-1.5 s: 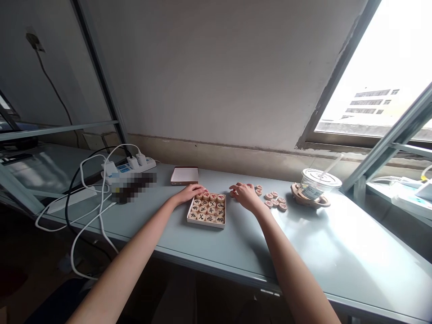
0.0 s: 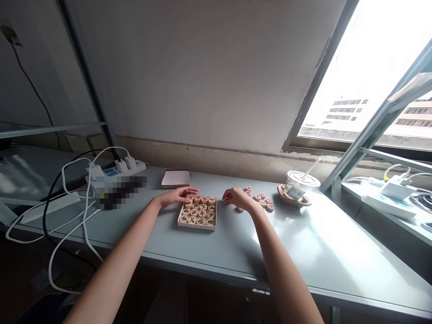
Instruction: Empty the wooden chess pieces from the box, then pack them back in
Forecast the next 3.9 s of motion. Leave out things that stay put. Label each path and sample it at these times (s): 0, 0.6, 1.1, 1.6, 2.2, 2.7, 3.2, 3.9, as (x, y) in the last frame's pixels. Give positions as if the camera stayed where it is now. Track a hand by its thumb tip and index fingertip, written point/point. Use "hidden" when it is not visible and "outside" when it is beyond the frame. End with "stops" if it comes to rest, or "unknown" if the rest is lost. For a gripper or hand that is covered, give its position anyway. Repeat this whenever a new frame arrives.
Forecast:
round wooden chess piece: (226, 201) (196, 202) (196, 203) (196, 203) (196, 203) hidden hidden hidden
round wooden chess piece: (230, 196) (230, 196) (230, 196) (220, 195) (218, 190) (207, 198) (203, 203) (203, 204)
left hand: (192, 202)/(199, 191) (193, 203)/(200, 192) (198, 204)/(202, 193) (197, 204)/(201, 193) (198, 203)/(202, 195) (198, 203)/(202, 195) (197, 204)/(202, 195) (201, 198)/(203, 193)
right hand: (225, 201)/(223, 201) (198, 204)/(194, 200) (232, 193)/(231, 190) (218, 199)/(215, 194) (218, 195)/(218, 189) (209, 201)/(206, 198) (207, 209)/(201, 206) (210, 197)/(210, 198)

